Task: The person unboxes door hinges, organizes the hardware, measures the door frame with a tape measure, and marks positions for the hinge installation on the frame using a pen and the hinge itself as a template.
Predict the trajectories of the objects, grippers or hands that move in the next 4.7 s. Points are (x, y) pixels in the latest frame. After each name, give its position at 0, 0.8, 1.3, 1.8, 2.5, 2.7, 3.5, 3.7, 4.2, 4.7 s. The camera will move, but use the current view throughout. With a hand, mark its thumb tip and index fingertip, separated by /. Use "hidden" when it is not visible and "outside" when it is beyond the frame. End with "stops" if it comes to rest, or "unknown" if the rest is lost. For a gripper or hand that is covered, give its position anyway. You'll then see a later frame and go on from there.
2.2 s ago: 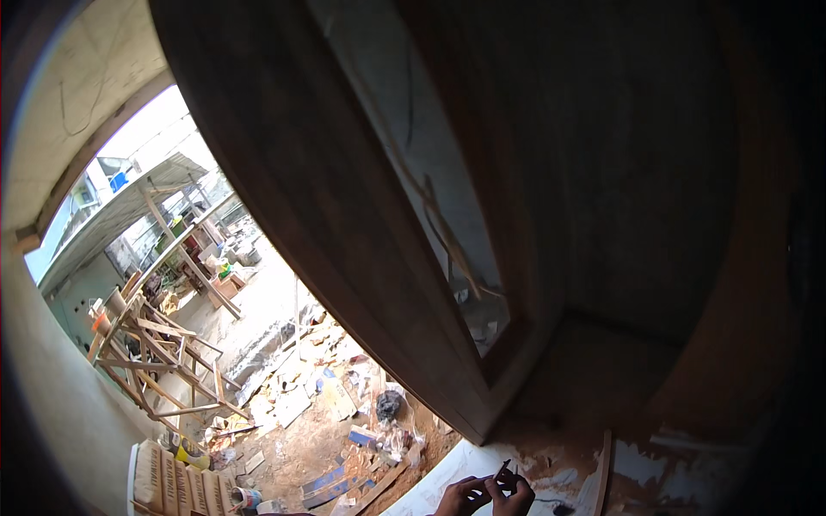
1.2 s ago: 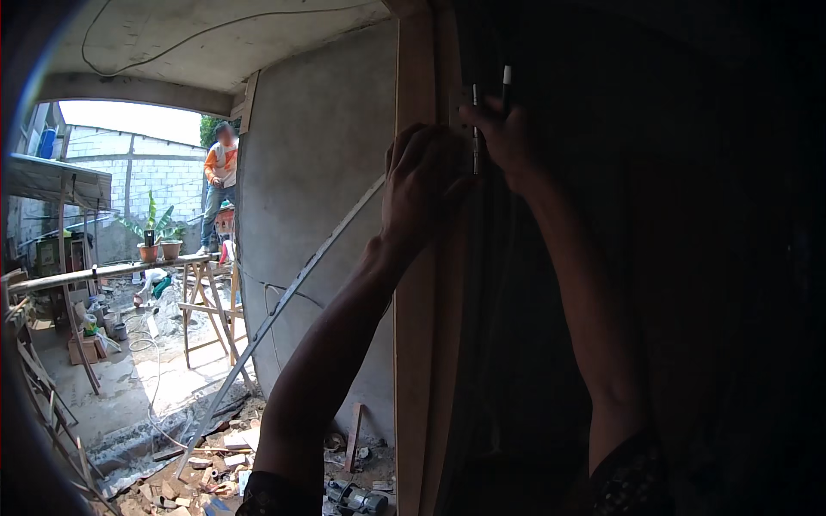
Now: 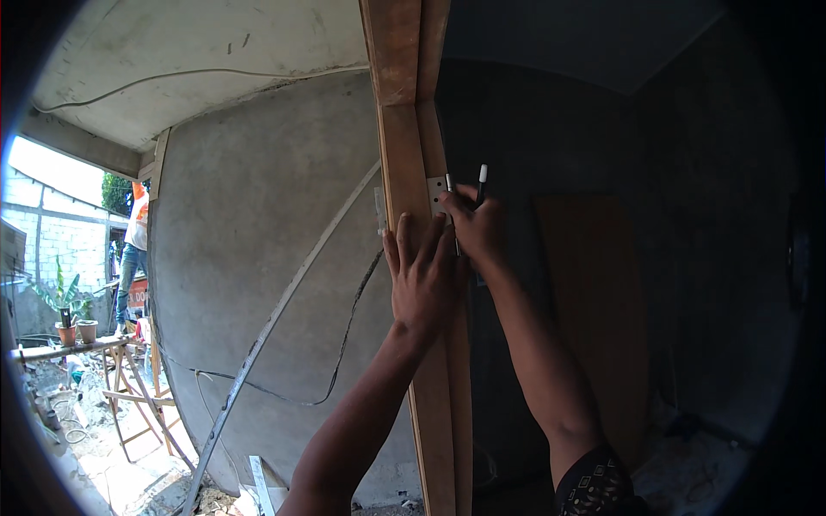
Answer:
black pen with white cap: (480, 188) (483, 188) (482, 185) (473, 160) (480, 167) (482, 171) (479, 166) (497, 150) (462, 126) (450, 124)
left hand: (459, 259)/(450, 227) (459, 259)/(451, 229) (454, 260)/(447, 230) (432, 233)/(434, 191) (442, 230)/(438, 192) (440, 228)/(435, 187) (441, 227)/(440, 183) (439, 227)/(431, 183) (464, 247)/(433, 188) (464, 249)/(434, 192)
right hand: (445, 194)/(450, 194) (447, 194)/(448, 198) (445, 196)/(449, 197) (437, 181)/(443, 188) (443, 182)/(458, 175) (444, 180)/(461, 172) (441, 180)/(447, 183) (459, 162)/(458, 167) (436, 132)/(450, 133) (419, 138)/(434, 136)

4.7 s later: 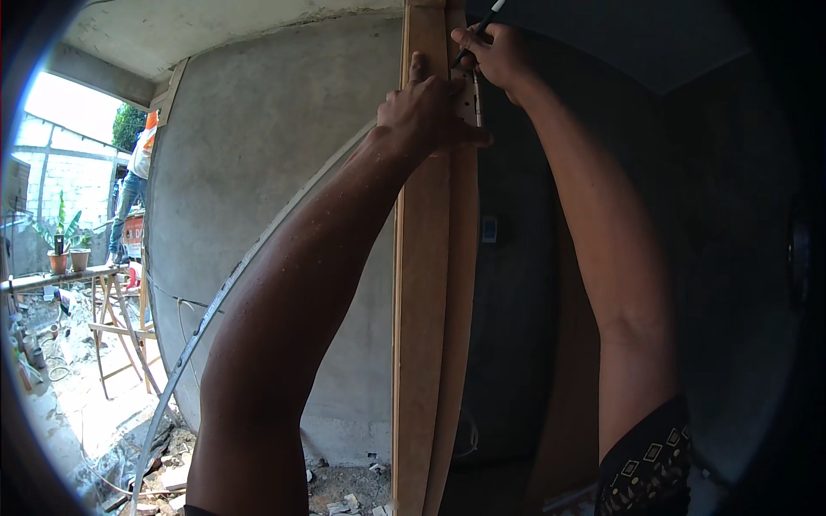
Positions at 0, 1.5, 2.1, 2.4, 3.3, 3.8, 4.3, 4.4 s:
black pen with white cap: (479, 30) (454, 32) (455, 52) (460, 55) (487, 118) (504, 167) stops
right hand: (445, 34)/(461, 42) (437, 34)/(454, 36) (443, 30)/(460, 35) (446, 29)/(463, 33) (500, 30)/(502, 34) (472, 161)/(479, 153) (478, 160)/(486, 155) (482, 159)/(491, 154)

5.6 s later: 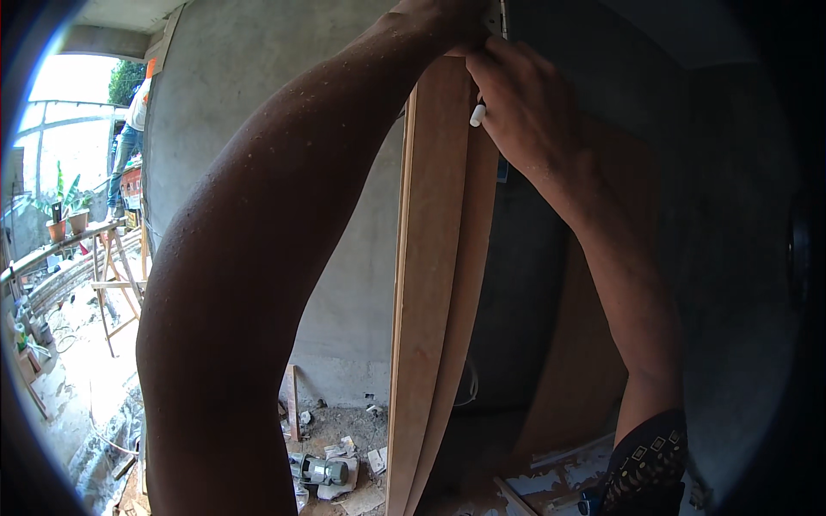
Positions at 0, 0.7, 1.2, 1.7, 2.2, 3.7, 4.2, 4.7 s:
metal door hinge: (496, 18) (488, 19) (596, 151) (522, 49) (491, 30) (494, 31) (498, 30) (496, 23)
black pen with white cap: (480, 106) (524, 21) (632, 152) (563, 44) (532, 18) (530, 15) (528, 13) (523, 10)
left hand: (478, 47)/(468, 17) (506, 70)/(475, 1) (465, 162)/(426, 101) (464, 168)/(442, 112) (469, 166)/(449, 111) (473, 166)/(452, 109) (509, 133)/(501, 72) (521, 110)/(503, 49)
right hand: (484, 75)/(488, 73) (495, 17)/(508, 46) (602, 134)/(598, 163) (526, 39)/(528, 64) (491, 20)/(503, 43) (491, 22)/(512, 46) (489, 21)/(515, 45) (490, 17)/(523, 35)

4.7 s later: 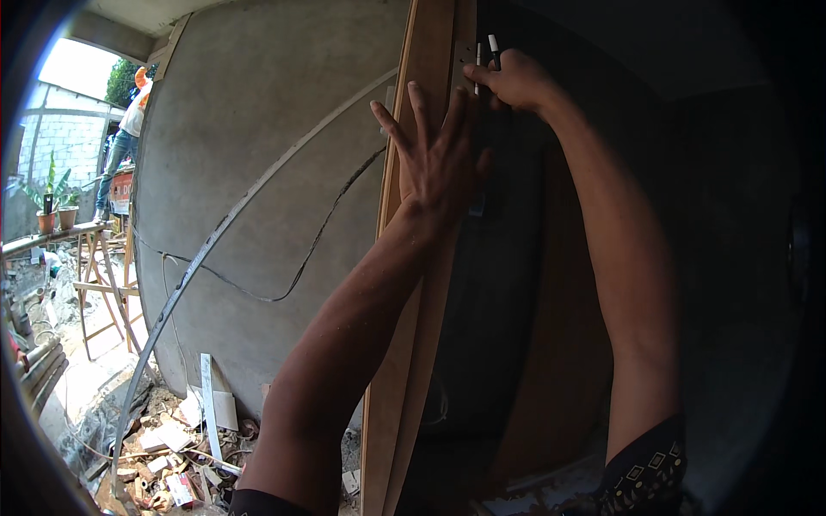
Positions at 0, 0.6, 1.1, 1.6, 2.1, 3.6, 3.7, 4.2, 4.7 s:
black pen with white cap: (496, 57) hidden hidden hidden hidden (455, 72) (456, 76) (461, 56) (459, 69)
right hand: (466, 64)/(494, 80) (460, 12)/(467, 5) (454, 19)/(460, 8) (455, 15)/(463, 5) (457, 16)/(469, 10) (457, 46)/(469, 42) (454, 52)/(467, 47) (458, 33)/(472, 26) (455, 47)/(476, 31)

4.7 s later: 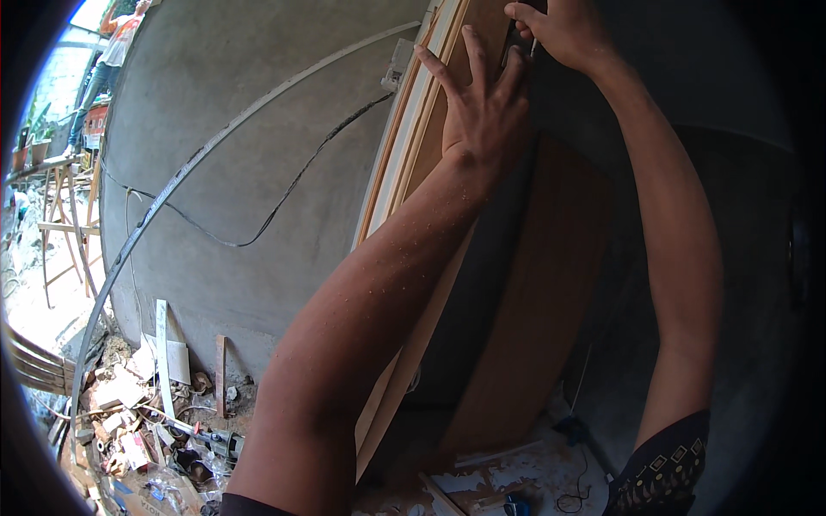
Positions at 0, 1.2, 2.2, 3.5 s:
metal door hinge: (524, 41) (526, 54) (523, 48) (578, 100)
black pen with white cap: (511, 31) (525, 17) (530, 15) (621, 112)
left hand: (515, 115)/(522, 61) (514, 112)/(513, 68) (514, 111)/(516, 67) (509, 152)/(513, 82)
right hand: (516, 9)/(538, 2) (507, 29)/(518, 27) (511, 25)/(523, 20) (580, 95)/(583, 114)

